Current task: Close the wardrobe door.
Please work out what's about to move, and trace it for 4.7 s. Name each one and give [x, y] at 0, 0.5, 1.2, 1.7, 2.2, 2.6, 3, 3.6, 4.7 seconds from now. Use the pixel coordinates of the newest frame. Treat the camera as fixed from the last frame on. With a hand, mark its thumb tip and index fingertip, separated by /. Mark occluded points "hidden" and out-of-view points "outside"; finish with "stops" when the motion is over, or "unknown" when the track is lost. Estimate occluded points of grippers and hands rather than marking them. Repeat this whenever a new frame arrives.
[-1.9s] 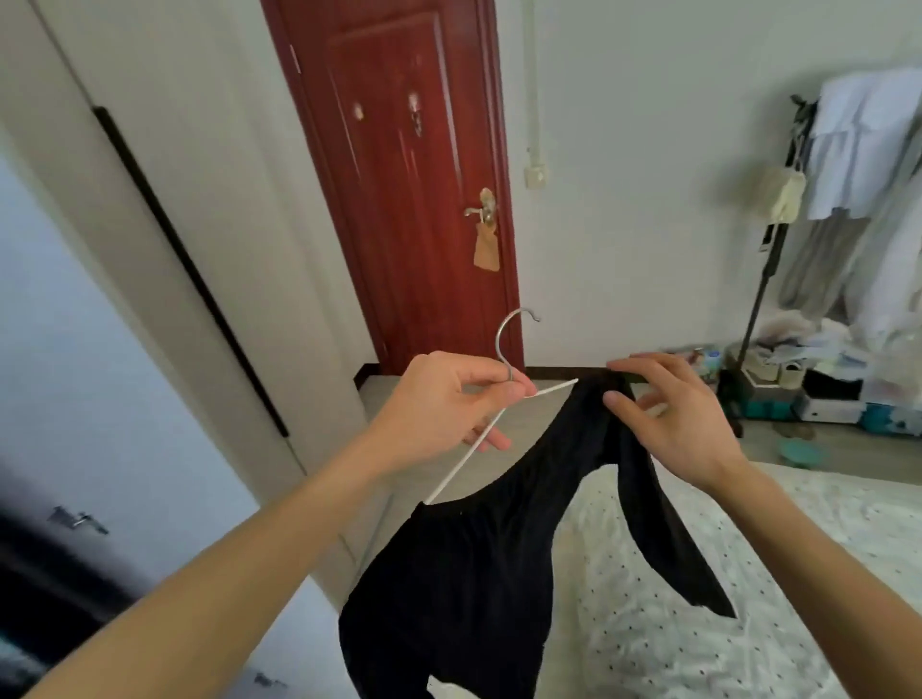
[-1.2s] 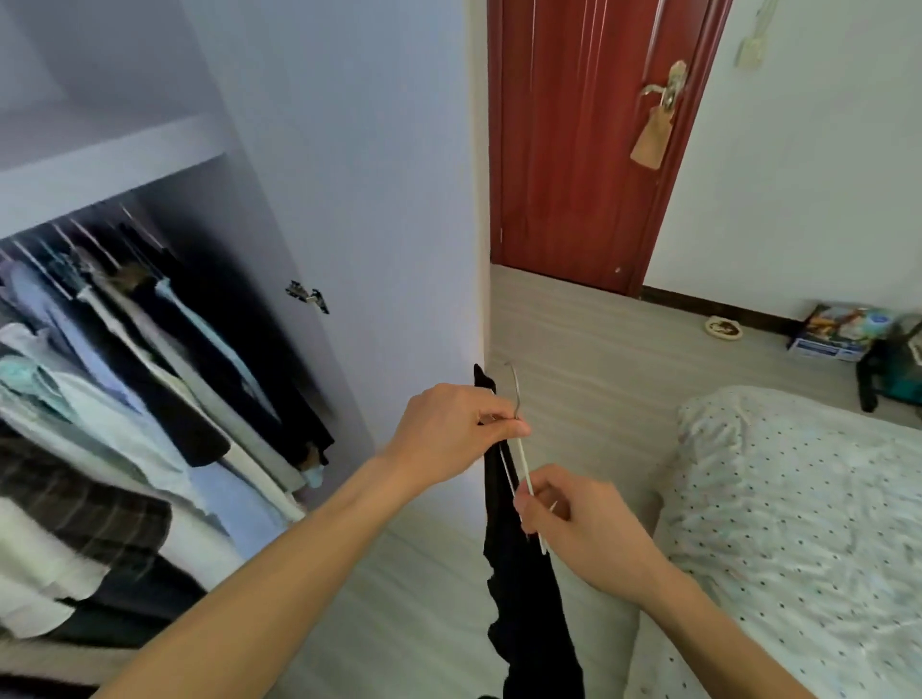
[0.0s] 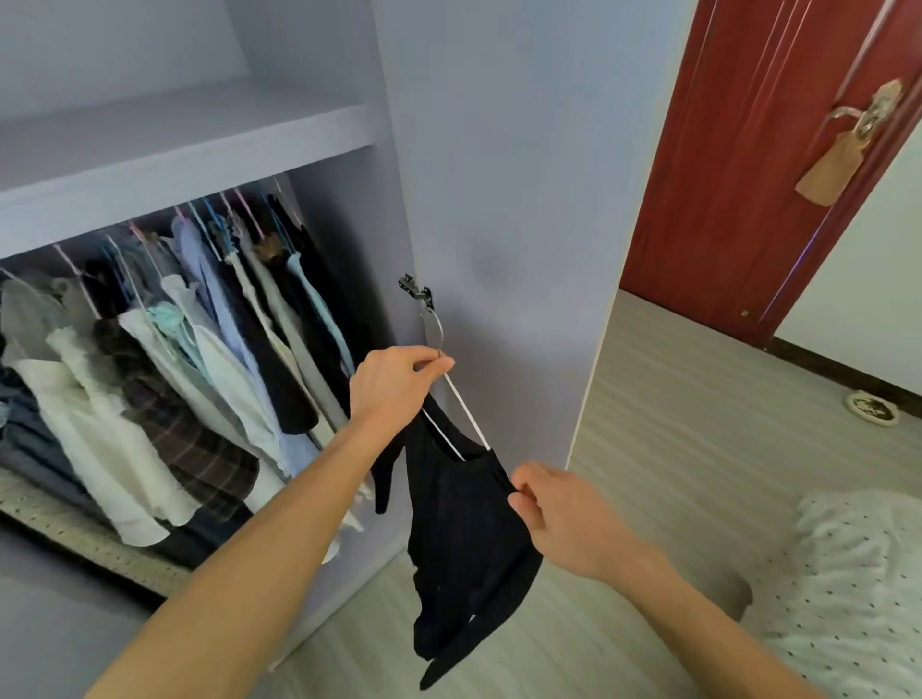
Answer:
black long-sleeved top on white hanger: [464, 533] [489, 448] [379, 314] [359, 311] [365, 304] [372, 307] [364, 314] [375, 302] [375, 302]
left hand: [450, 353]/[443, 354] [328, 288]/[311, 244] [239, 189]/[191, 138] [244, 187]/[190, 137] [247, 187]/[191, 136] [246, 187]/[191, 136] [248, 188]/[191, 139] [254, 199]/[191, 138] [435, 550]/[423, 513]
right hand: [515, 492]/[526, 498] [496, 394]/[502, 399] [388, 278]/[387, 273] [348, 261]/[345, 251] [347, 242]/[347, 233] [346, 244]/[350, 230] [336, 261]/[320, 230] [342, 267]/[338, 235] [528, 499]/[512, 485]

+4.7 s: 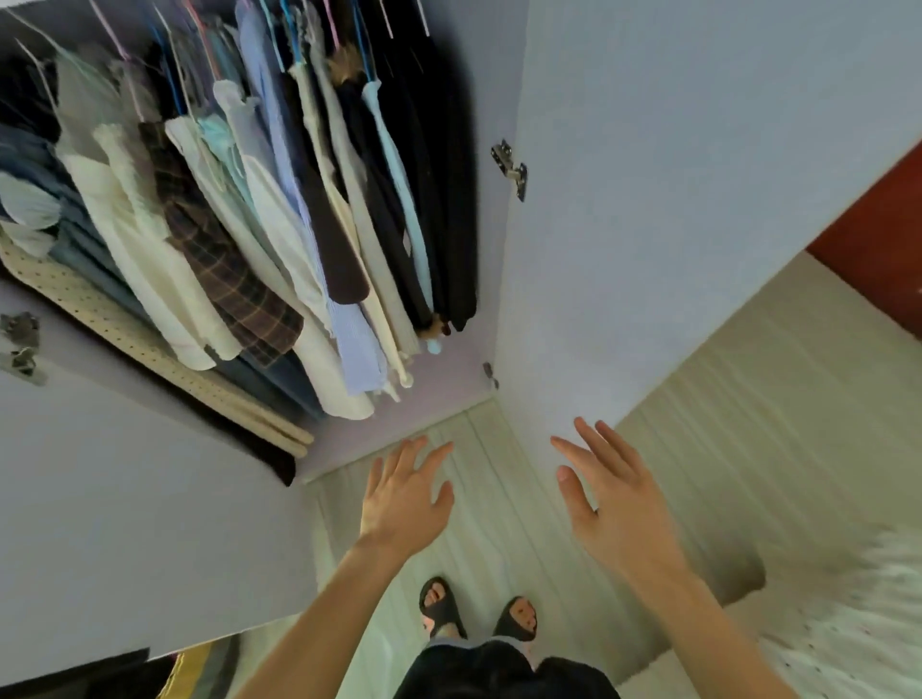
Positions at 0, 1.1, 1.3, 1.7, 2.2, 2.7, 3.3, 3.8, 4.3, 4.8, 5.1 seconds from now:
pale wood-grain wardrobe door: [663, 173] outside outside [531, 108] outside outside outside [323, 228] stops
left hand: [448, 476]/[446, 433] outside outside [757, 189]/[750, 51] [310, 169]/[234, 47] [187, 87]/outside [216, 68]/outside [204, 273]/[168, 226] outside unknown
right hand: [566, 470]/[553, 443] [843, 197]/[820, 163] [852, 199]/[774, 195] [692, 263]/[656, 208] [414, 197]/[391, 89] [331, 135]/[282, 21] [337, 126]/[275, 15] [324, 154]/[271, 107] [195, 630]/[79, 620] unknown

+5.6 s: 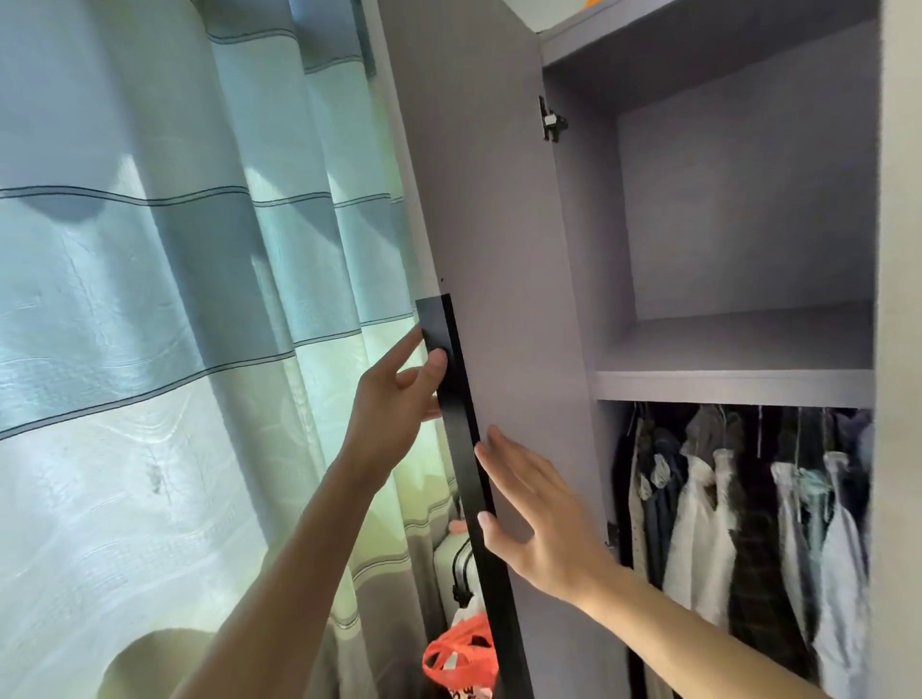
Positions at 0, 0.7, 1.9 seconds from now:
pale wardrobe door with long black handle: [504, 360] [643, 318] [651, 305]
left hand: [445, 352]/[432, 320] [837, 310]/[802, 211] [892, 258]/[862, 200]
right hand: [480, 512]/[482, 438] [782, 502]/[836, 426] [862, 418]/[885, 359]

